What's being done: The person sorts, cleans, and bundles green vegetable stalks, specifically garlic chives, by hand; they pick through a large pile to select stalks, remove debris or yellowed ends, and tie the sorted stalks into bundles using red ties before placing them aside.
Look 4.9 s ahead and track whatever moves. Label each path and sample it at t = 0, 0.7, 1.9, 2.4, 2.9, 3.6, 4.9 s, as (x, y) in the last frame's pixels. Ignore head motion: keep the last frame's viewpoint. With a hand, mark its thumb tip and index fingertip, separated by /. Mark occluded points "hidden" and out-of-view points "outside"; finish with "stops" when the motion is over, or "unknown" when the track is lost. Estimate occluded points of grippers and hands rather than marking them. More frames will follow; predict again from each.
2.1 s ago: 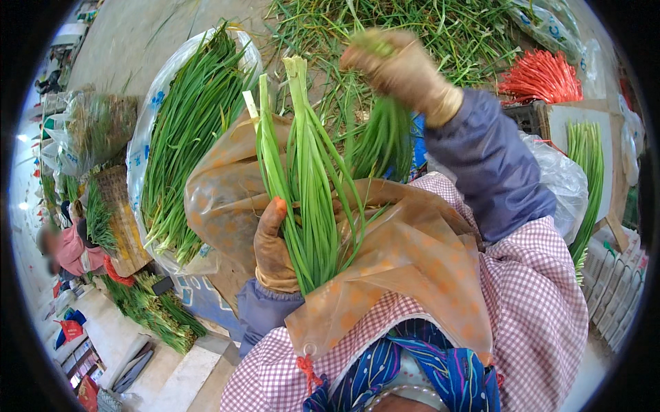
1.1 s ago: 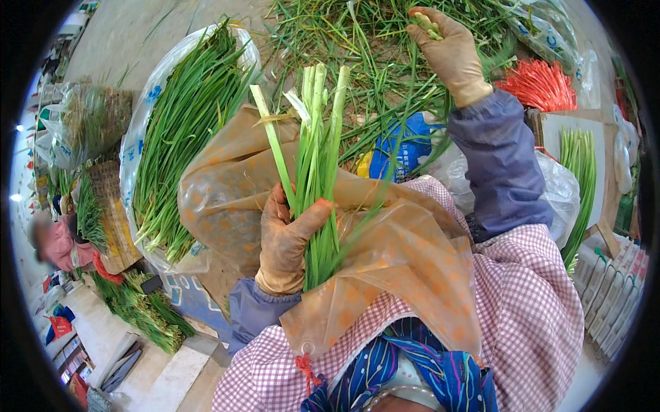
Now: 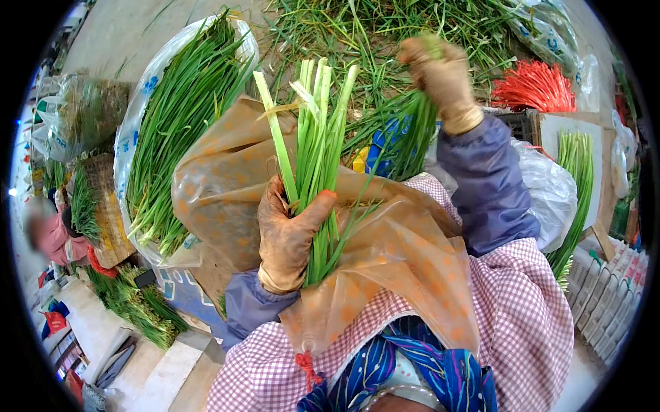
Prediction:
handful of untrimmed garlic chives: (315, 173) (303, 177) (306, 180) (308, 173) (309, 174) (312, 171) (290, 184)
bunch of cleaned garlic chives: (415, 126) (434, 84) (395, 129) (402, 135) (400, 140) (377, 136) (393, 136)
left hand: (329, 194)/(314, 175) (279, 183)/(315, 175) (288, 180)/(309, 179) (299, 180)/(315, 174) (314, 180)/(314, 176) (322, 185)/(319, 173) (306, 177)/(297, 169)
right hand: (399, 43)/(396, 49) (458, 7)/(453, 2) (390, 59)/(378, 58) (349, 88)/(346, 79) (348, 97)/(350, 92) (343, 66)/(326, 69) (379, 59)/(371, 61)

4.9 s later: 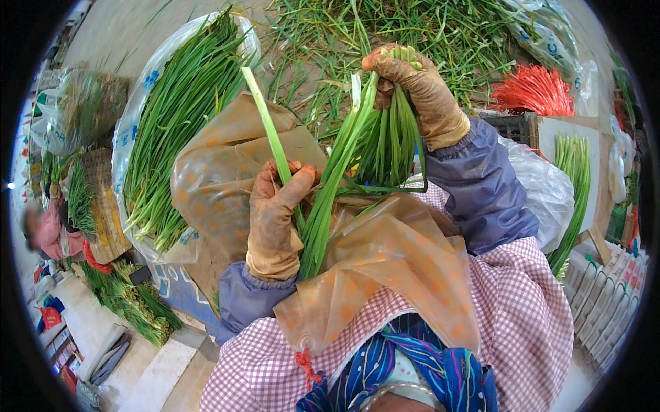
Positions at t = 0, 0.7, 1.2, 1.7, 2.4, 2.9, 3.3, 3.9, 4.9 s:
handful of untrimmed garlic chives: (289, 180) (310, 157) hidden hidden hidden hidden hidden hidden hidden
bunch of cleaned garlic chives: (392, 134) (383, 129) (455, 46) (503, 68) (514, 92) (522, 91) (547, 122) (509, 134) (572, 207)
yellowed chive scraps: hidden hidden (325, 226) (329, 195) outside hidden hidden hidden hidden
left hand: (305, 173)/(296, 165) (311, 157)/(309, 148) (326, 202)/(330, 179) (348, 183)/(339, 124) outside (527, 125)/(520, 45) (328, 82)/(336, 61) (521, 91)/(492, 32) (565, 176)/(549, 170)
right hand: (380, 58)/(371, 60) (337, 55)/(322, 47) outside unknown

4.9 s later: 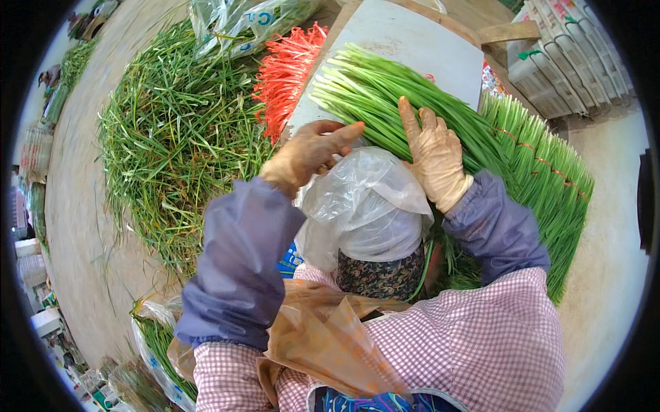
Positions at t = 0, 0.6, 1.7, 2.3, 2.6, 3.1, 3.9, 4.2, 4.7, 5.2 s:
large bundle of garlic chives: (415, 111) (406, 109) (404, 117) (404, 117) (388, 125) (387, 121) (408, 109) stops
red plastic tie: hidden (324, 141) (344, 152) (364, 134) (357, 132) (358, 132) (358, 128) (335, 117) (336, 134) (380, 125)
left hand: (356, 124)/(350, 135) (320, 123)/(312, 121) (344, 148)/(352, 142) (355, 155)/(356, 151) (353, 154)/(353, 152) (354, 156)/(355, 153) (353, 149)/(352, 145) (331, 143)/(330, 139) (335, 149)/(332, 147) (365, 142)/(365, 137)
right hand: (404, 155)/(409, 98) (395, 154)/(400, 91) (444, 64)/(439, 65) (387, 60)/(388, 55) (332, 75)/(338, 69) (348, 73)/(345, 63) (417, 77)/(423, 81) (414, 89)/(417, 91) (401, 74)/(408, 75) (395, 80)/(395, 73)

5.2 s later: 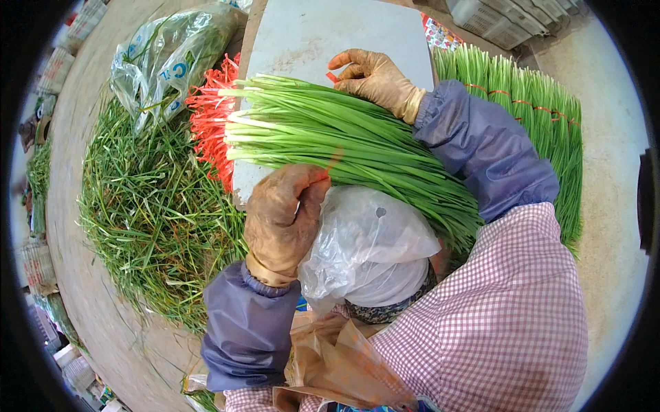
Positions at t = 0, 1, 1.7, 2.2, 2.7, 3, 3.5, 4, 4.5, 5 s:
large bundle of garlic chives: (351, 139) (368, 152) (374, 153) (376, 152) (357, 157) (320, 164) (323, 166) (330, 165) (371, 150) (380, 118)
red plastic tie: (330, 168) (335, 98) (328, 97) (327, 102) (327, 105) (331, 170) (346, 165) (372, 145) (369, 117) (361, 134)
left hand: (324, 184)/(320, 181) (335, 115)/(332, 108) (324, 109)/(309, 113) (329, 111)/(320, 115) (332, 126)/(325, 115) (177, 150)/(184, 124) (218, 91)/(247, 86) (217, 92)/(258, 86) (351, 162)/(353, 81) (355, 143)/(330, 87)
right hand: (336, 85)/(333, 76) (330, 97)/(327, 88) (329, 103)/(331, 99) (331, 99)/(326, 102) (337, 111)/(336, 106) (344, 167)/(347, 157) (353, 143)/(355, 135) (389, 94)/(381, 91) (370, 68)/(372, 69) (385, 176)/(387, 181)

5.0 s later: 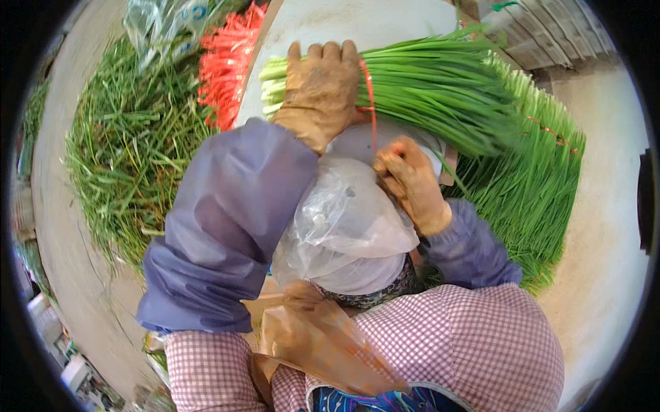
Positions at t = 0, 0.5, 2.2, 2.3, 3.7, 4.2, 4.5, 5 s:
large bundle of garlic chives: (397, 88) (402, 94) (414, 84) (424, 77) (580, 184) (570, 182) hidden hidden
red plastic tie: (371, 103) (358, 135) (336, 125) (340, 112) (584, 159) hidden hidden hidden
left hand: (362, 112)/(348, 52) (381, 130)/(371, 68) (302, 109)/(293, 49) (310, 106)/(305, 43) (158, 199)/(144, 165) (206, 228)/(183, 192) (253, 308)/(228, 276) (314, 356)/(311, 345)
right hand: (387, 149)/(388, 156) (358, 146)/(351, 139) (342, 133)/(334, 163) (343, 142)/(337, 159) (577, 187)/(589, 184) (557, 175)/(563, 171) (464, 88)/(456, 74) (226, 230)/(219, 226)

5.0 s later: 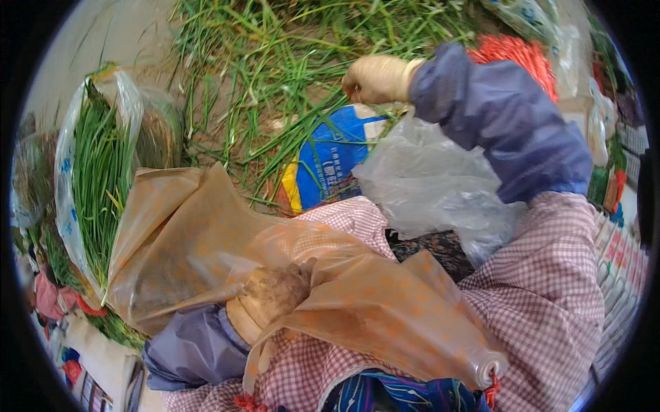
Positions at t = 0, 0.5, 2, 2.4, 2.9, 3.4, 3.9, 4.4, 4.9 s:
red plastic tie: hidden hidden (295, 140) (373, 114) (555, 150) hidden hidden hidden hidden
plastic bag of garlic chives: (105, 170) (105, 170) (105, 170) (105, 170) (105, 170) (110, 244) (134, 196) (134, 203) (122, 214)
thick handful of untrimmed garlic chives: hidden hidden hidden hidden hidden hidden (130, 262) (132, 263) (117, 276)
loose chive leaves: (315, 122) (327, 61) hidden hidden hidden hidden hidden hidden hidden
left hand: (307, 293)/(305, 276) (298, 298)/(300, 280) (306, 172)/(311, 156) (348, 174)/(362, 173) (301, 281)/(297, 234) (119, 327)/(115, 324) (141, 289)/(142, 283) (163, 293)/(165, 287) (161, 289)/(163, 285)
right hand: (359, 101)/(350, 88) (371, 48)/(360, 41) (356, 120)/(355, 108) (381, 183)/(365, 155) (560, 146)/(555, 149) (104, 221)/(83, 206) (154, 275)/(123, 277) (150, 264)/(129, 281) (128, 274)/(107, 277)

